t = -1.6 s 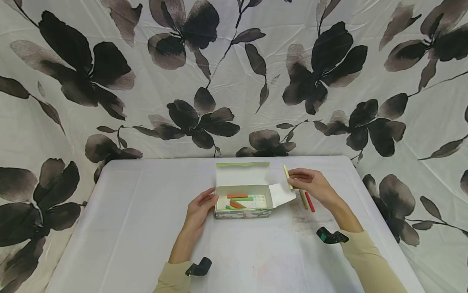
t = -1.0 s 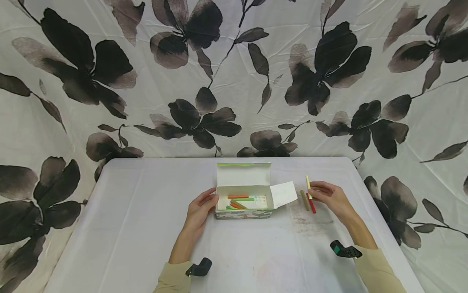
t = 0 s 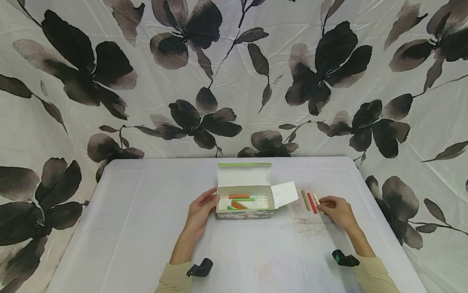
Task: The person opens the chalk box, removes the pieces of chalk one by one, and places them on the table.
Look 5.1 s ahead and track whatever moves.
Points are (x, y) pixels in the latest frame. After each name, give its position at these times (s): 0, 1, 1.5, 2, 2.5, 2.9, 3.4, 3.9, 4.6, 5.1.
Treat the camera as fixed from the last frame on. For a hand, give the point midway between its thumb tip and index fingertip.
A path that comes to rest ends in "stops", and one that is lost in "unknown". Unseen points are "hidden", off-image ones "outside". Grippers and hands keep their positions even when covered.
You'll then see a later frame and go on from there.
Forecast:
olive green chalk stick: (241, 205) (241, 205) (241, 205) (241, 205) (241, 205) (241, 205) (238, 204) (244, 200) (263, 183) (285, 179)
right hand: (310, 203) (306, 183) (286, 176) (261, 181) (244, 192) (235, 201) (234, 205) (238, 199) (257, 184) (279, 178)

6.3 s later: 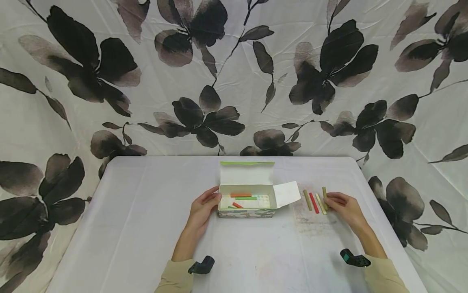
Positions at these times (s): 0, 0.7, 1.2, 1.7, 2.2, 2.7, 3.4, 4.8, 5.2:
orange chalk stick: (238, 206) (238, 206) (238, 206) (238, 206) (238, 206) (238, 206) (238, 206) (268, 184) (286, 180)
right hand: (317, 196) (318, 194) (309, 181) (287, 176) (262, 182) (244, 192) (234, 205) (258, 181) (277, 176)

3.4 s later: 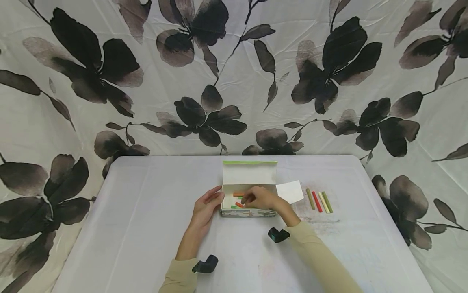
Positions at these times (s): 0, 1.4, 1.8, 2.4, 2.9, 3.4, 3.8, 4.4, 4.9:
orange chalk stick: (241, 205) (270, 183) (288, 180) (311, 182) (312, 196) (306, 205) stops
right hand: (237, 204) (261, 181) (280, 176) (302, 178) (303, 191) (296, 198) (295, 199) (303, 186) (293, 176)

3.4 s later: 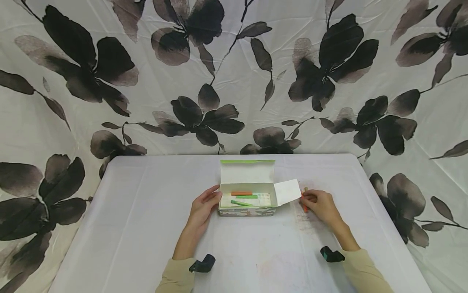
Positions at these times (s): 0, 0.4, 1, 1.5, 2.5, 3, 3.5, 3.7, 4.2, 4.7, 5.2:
light green chalk stick: (241, 203) (241, 203) (241, 203) (241, 203) (241, 203) (240, 204) (239, 206) (241, 204) (251, 192) (274, 180) (301, 181)
right hand: (294, 196) (293, 197) (301, 185) (291, 175) (243, 195) (239, 203) (238, 204) (239, 203) (246, 194) (269, 184) (295, 185)

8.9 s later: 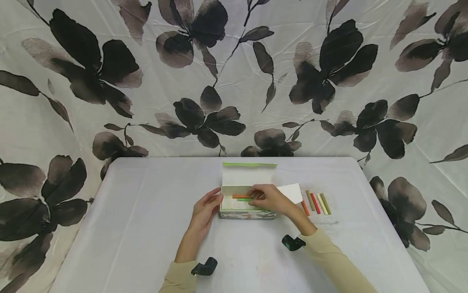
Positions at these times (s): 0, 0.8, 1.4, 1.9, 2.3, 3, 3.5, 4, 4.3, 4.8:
green chalk stick: hidden hidden (242, 203) (256, 192) (274, 190) (305, 196) (317, 214) (317, 225) stops
right hand: (241, 199) (236, 209) (237, 203) (251, 193) (267, 191) (297, 198) (309, 213) (307, 223) (308, 222) (309, 197)

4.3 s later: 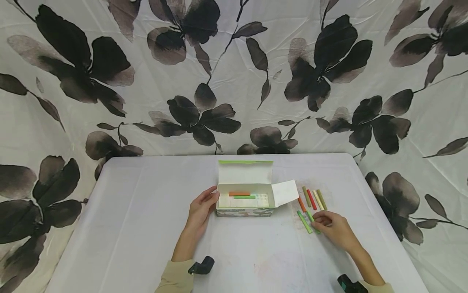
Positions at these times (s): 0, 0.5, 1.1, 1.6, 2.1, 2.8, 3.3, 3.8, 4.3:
right hand: (304, 219) (304, 194) (283, 178) (258, 184) (242, 196) (234, 207) (233, 208) (233, 210) (238, 198)

